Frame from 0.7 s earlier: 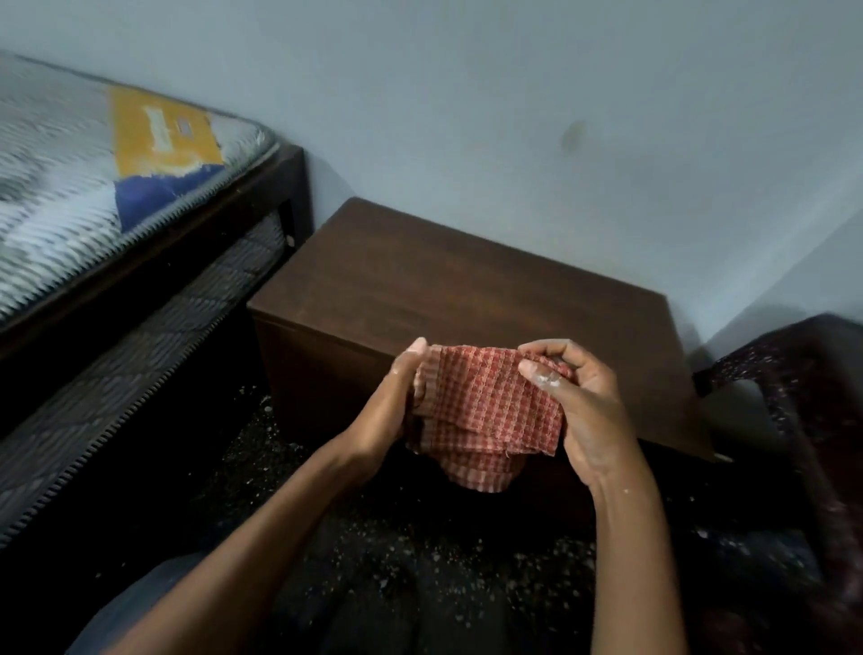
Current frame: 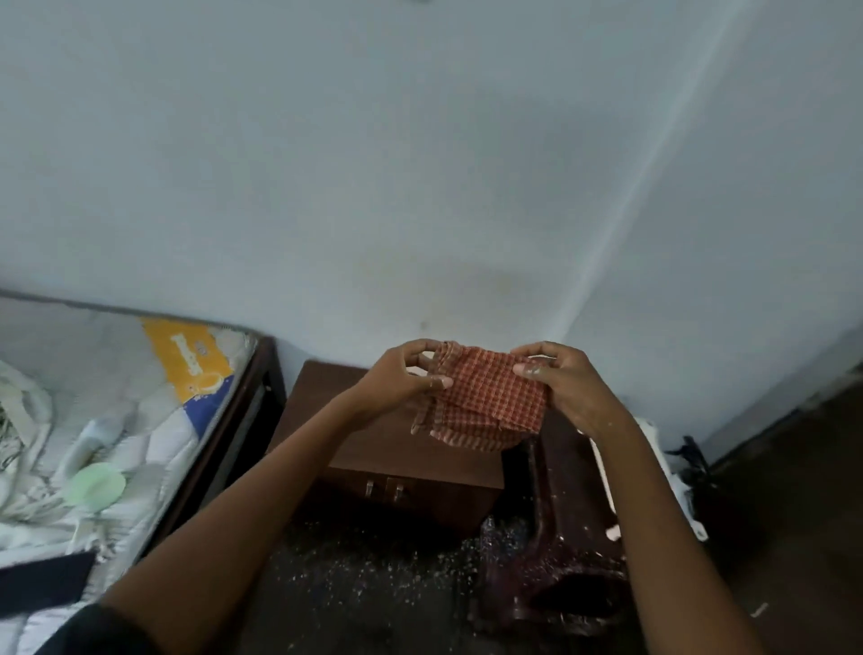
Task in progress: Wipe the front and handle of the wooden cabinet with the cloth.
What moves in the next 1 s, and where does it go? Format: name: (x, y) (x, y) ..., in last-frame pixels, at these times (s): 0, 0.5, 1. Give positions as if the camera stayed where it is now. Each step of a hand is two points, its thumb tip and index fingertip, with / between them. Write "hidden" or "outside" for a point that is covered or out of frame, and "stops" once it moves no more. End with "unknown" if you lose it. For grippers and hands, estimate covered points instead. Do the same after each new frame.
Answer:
red checkered cloth: (485, 394) (663, 386) (644, 445)
left hand: (452, 379)/(456, 351) (637, 384)/(633, 348) (623, 435)/(620, 421)
right hand: (512, 372)/(508, 362) (684, 364)/(679, 357) (651, 426)/(645, 424)

